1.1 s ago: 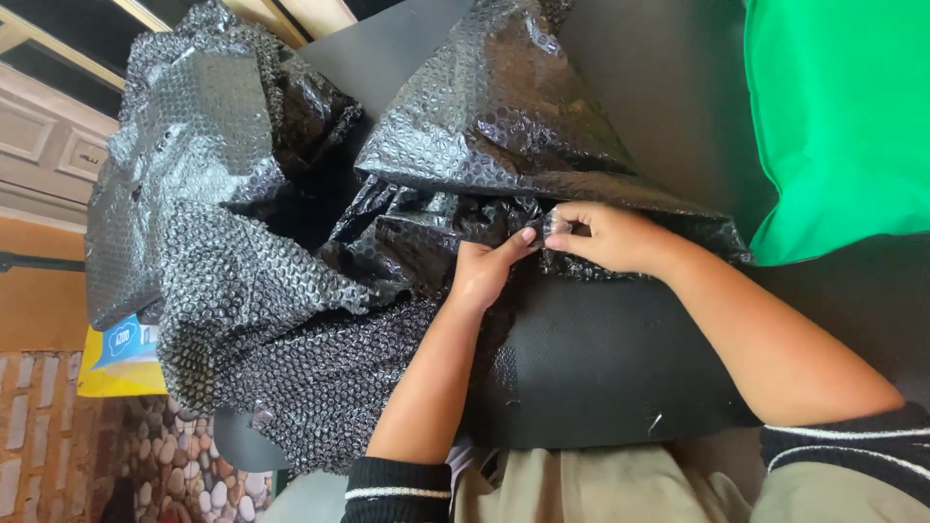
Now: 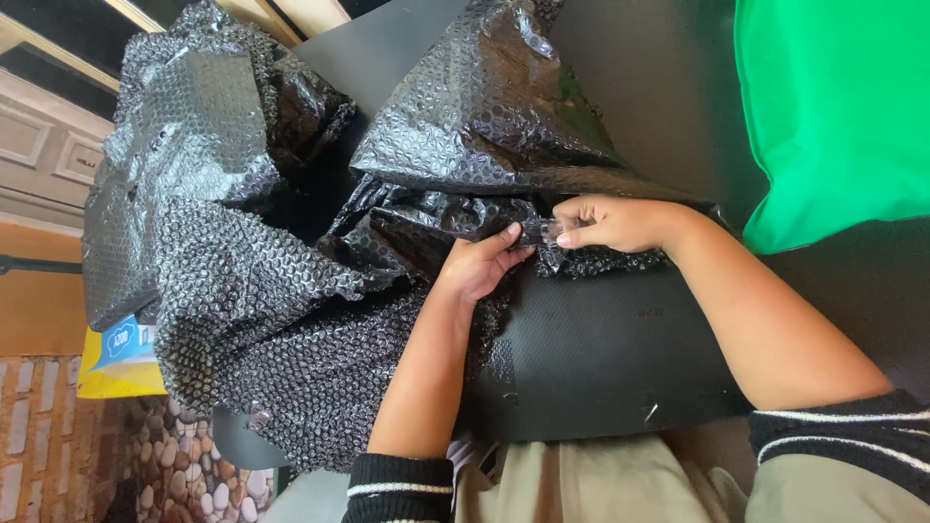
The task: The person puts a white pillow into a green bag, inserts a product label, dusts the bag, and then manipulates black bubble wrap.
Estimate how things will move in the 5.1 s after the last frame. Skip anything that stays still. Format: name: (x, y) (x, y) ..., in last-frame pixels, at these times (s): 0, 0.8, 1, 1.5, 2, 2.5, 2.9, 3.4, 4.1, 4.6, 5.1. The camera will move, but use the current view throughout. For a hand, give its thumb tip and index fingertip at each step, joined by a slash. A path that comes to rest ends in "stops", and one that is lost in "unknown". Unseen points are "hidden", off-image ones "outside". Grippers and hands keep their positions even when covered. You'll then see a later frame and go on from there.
left hand: (518, 227)/(513, 207) (531, 224)/(529, 217) (526, 223)/(526, 211) (510, 223)/(503, 202) (524, 223)/(503, 212) (500, 220)/(504, 205) (506, 242)/(502, 241) (496, 247)/(484, 259) (544, 233)/(544, 214) (513, 258)/(515, 257) (515, 255)/(529, 227)
right hand: (557, 241)/(580, 240) (553, 235)/(541, 240) (556, 235)/(544, 239) (548, 238)/(567, 241) (534, 287)/(532, 227) (545, 258)/(521, 194) (544, 259)/(533, 208) (543, 248)/(536, 228) (554, 240)/(556, 240) (548, 265)/(553, 252) (542, 249)/(537, 245)

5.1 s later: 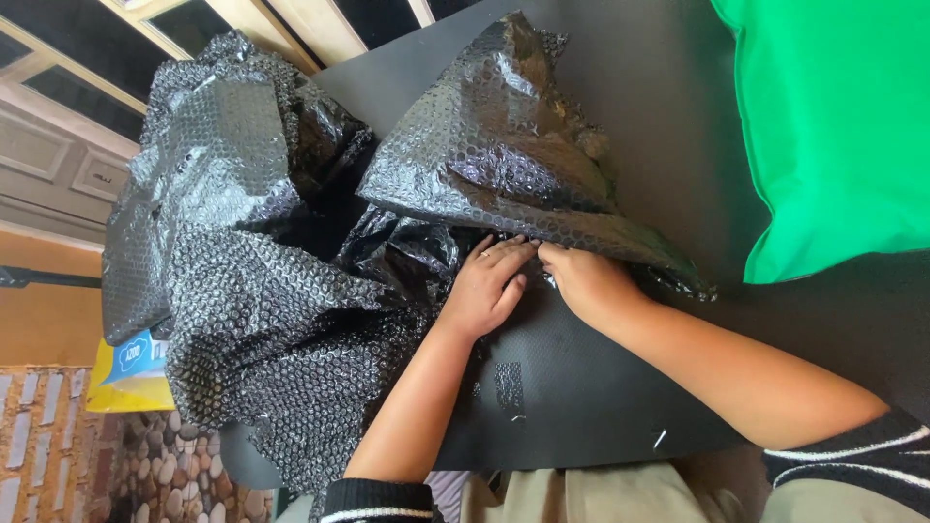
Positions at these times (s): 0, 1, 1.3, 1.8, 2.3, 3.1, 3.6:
left hand: (522, 277)/(536, 251) (506, 270)/(520, 271) (506, 275)/(512, 279) (504, 274)/(520, 273) (510, 281)/(523, 275) (514, 309)/(515, 302) (517, 303)/(524, 299)
right hand: (548, 272)/(544, 268) (544, 289)/(555, 269) (545, 282)/(546, 276) (555, 285)/(556, 294) (538, 290)/(546, 279) (548, 294)/(548, 292) (544, 295)/(544, 293)

